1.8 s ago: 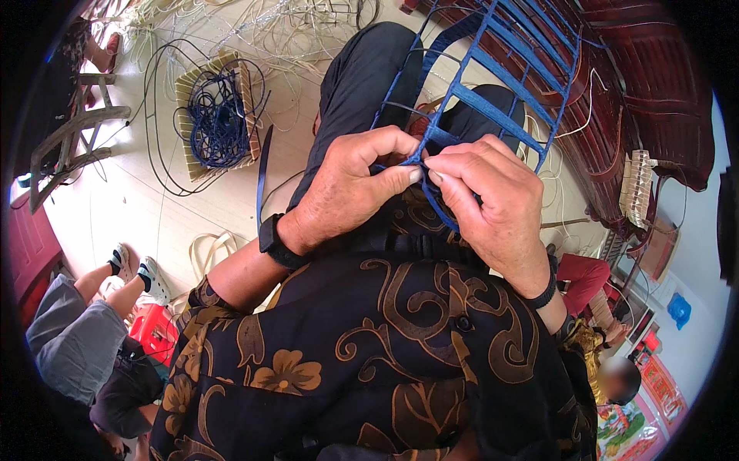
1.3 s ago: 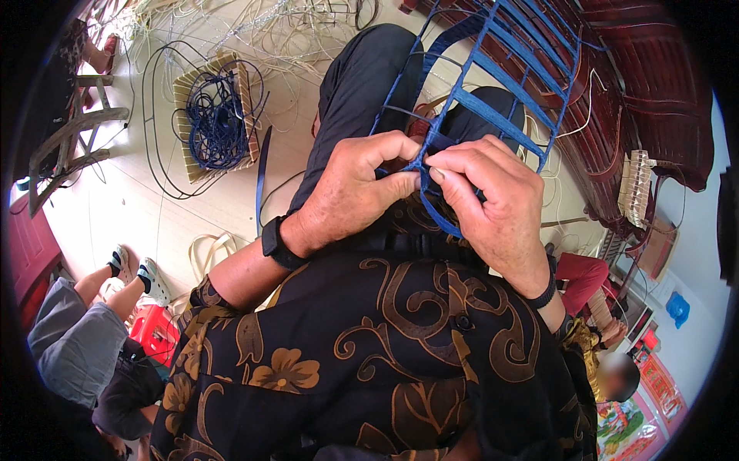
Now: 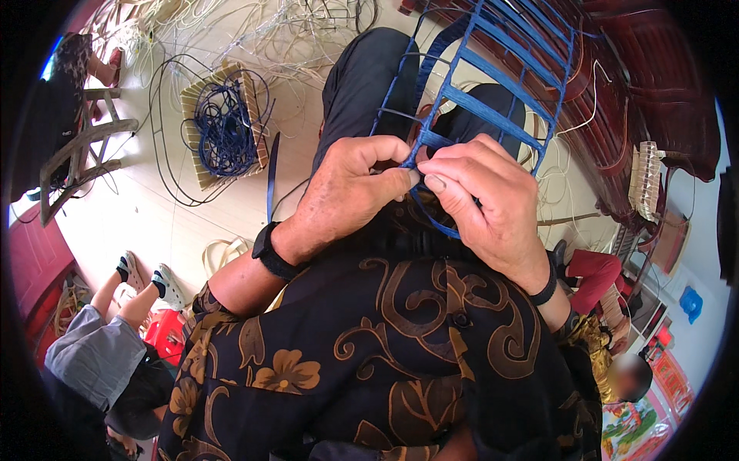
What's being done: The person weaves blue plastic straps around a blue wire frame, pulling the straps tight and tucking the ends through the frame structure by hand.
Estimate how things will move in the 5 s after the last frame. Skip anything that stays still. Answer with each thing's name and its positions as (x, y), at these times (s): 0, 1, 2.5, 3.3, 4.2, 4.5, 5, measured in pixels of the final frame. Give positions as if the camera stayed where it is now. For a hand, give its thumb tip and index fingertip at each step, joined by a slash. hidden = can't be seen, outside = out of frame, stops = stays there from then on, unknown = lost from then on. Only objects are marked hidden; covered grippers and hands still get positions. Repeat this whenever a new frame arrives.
blue plastic strap: (427, 214) (423, 221) (419, 223) (416, 230) (409, 227) stops
left hand: (408, 180)/(414, 179) (411, 190)/(409, 177) (408, 186)/(408, 175) (409, 192)/(408, 194) (405, 192)/(402, 190) (404, 178)/(405, 175) (402, 179)/(400, 182)
right hand: (431, 181)/(434, 168) (430, 179)/(434, 166) (434, 177)/(429, 161) (429, 183)/(440, 183) (423, 182)/(434, 182) (427, 181)/(435, 182) (429, 186)/(428, 173)

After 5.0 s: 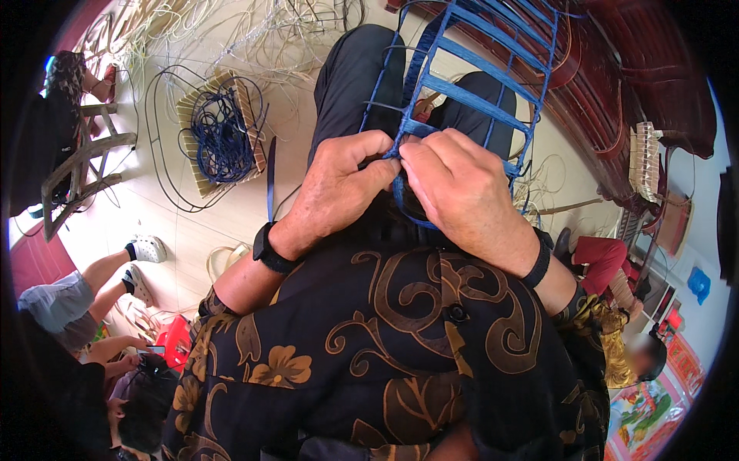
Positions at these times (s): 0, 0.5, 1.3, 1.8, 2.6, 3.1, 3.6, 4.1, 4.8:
blue plastic strap: (404, 210) (403, 213) (404, 216) (405, 217) (408, 208) (399, 191) (412, 198) (427, 145) (419, 183)
left hand: (393, 166)/(391, 169) (394, 169)/(396, 176) (392, 169)/(395, 181) (395, 154)/(408, 164) (405, 148)/(405, 166) (396, 161)/(393, 152) (398, 163)/(403, 161) (392, 165)/(397, 161) (392, 170)/(412, 153)
right hand: (420, 171)/(417, 157) (418, 172)/(424, 165) (419, 176)/(415, 161) (419, 175)/(419, 161) (413, 215)/(428, 198) (409, 226)/(422, 221) (423, 210)/(445, 208) (448, 138)/(452, 128) (458, 205)/(445, 192)

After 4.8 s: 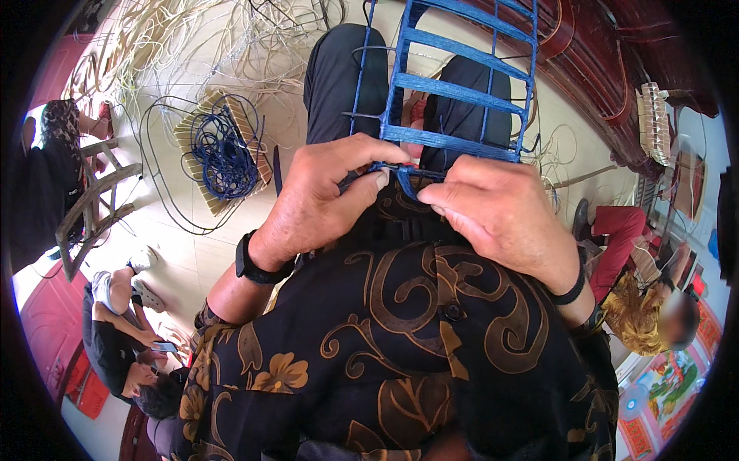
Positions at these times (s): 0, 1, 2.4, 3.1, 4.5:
blue plastic strap: (409, 189) (415, 194) (404, 181) (400, 165) (389, 170)
left hand: (379, 179)/(396, 159) (369, 151)/(387, 146) (385, 186)/(383, 165) (396, 169)/(405, 158) (383, 174)/(395, 173)
right hand: (453, 206)/(436, 195) (434, 200)/(439, 190) (429, 200)/(433, 199) (413, 192)/(424, 189) (410, 190)/(405, 180)

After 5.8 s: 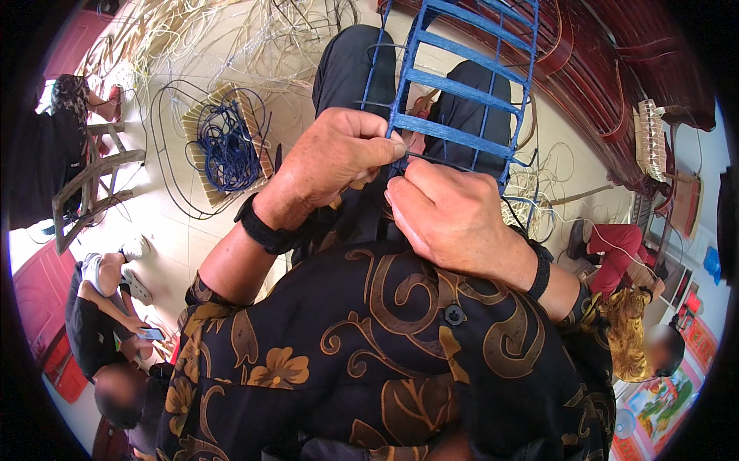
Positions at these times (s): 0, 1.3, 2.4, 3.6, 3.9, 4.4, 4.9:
blue wire frame with woven slats: (460, 62) (455, 54) (467, 61) (455, 54) (453, 50) (455, 46) (457, 53)
blue plastic strap: (395, 173) (404, 168) (391, 128) (394, 161) (412, 179) (405, 149) (401, 168)
left hand: (399, 146)/(390, 160) (395, 138)/(400, 145) (376, 134)/(387, 146) (377, 138)/(399, 142) (380, 143)/(404, 136) (376, 144)/(392, 118) (377, 146)/(396, 127)
right hand: (403, 203)/(411, 201) (433, 183)/(428, 171) (403, 164)/(403, 152) (414, 181)/(419, 171) (433, 180)/(433, 174) (427, 148)/(416, 159) (417, 172)/(422, 172)

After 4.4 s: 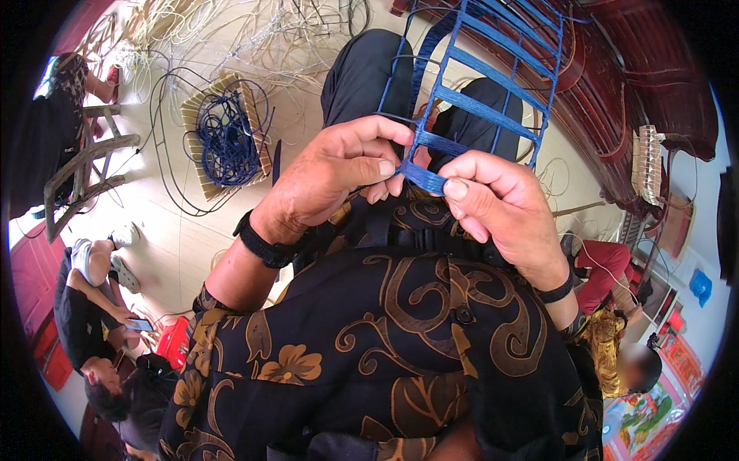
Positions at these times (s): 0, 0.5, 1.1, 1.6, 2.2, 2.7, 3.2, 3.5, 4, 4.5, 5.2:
blue plastic strap: (427, 180) (421, 197) (579, 169) (521, 170) (511, 169) (442, 184) (421, 163) (425, 168) (425, 172) (426, 178) (423, 171)
left hand: (396, 168)/(413, 141) (397, 170)/(416, 150) (395, 161)/(398, 160) (396, 159)/(398, 159) (397, 163)/(408, 154) (383, 153)/(394, 122) (404, 157)/(407, 148) (408, 156)/(411, 154) (406, 162)/(411, 165) (410, 162)/(416, 164) (410, 162)/(423, 149)
right hand: (450, 182)/(436, 189) (437, 203)/(440, 202) (584, 184)/(575, 183) (531, 182)/(523, 183) (522, 181)/(514, 183) (464, 189)/(459, 185) (439, 159)/(440, 164) (446, 167)/(450, 164) (448, 179)/(458, 174) (443, 190)/(453, 180) (438, 180)/(444, 168)

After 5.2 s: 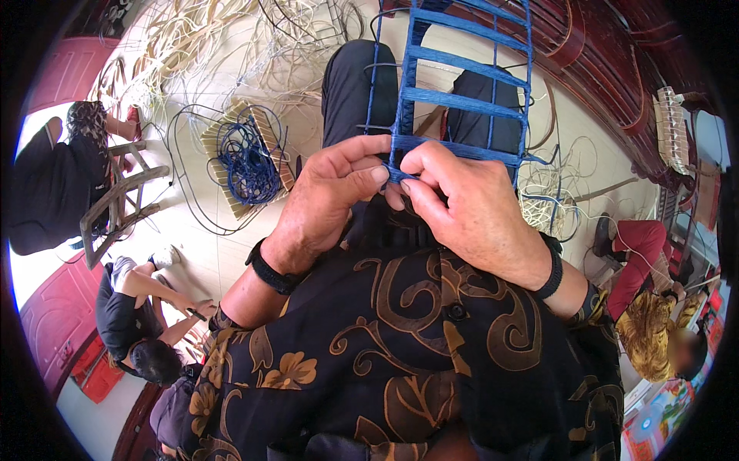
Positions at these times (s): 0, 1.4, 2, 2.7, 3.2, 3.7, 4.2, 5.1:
blue plastic strap: (398, 174) (384, 166) (385, 155) (497, 182) (507, 184) (427, 182) (389, 168) (400, 169)
left hand: (384, 167)/(400, 151) (363, 157)/(365, 150) (355, 154)/(365, 142) (373, 160)/(376, 162) (380, 166)/(386, 166) (376, 177)/(388, 173) (371, 165)/(378, 150) (385, 165)/(395, 168)
right hand: (414, 180)/(415, 168) (402, 176)/(411, 172) (408, 192)/(411, 184) (500, 187)/(497, 189) (513, 189)/(513, 185) (457, 192)/(445, 169) (414, 170)/(411, 160) (417, 172)/(424, 165)

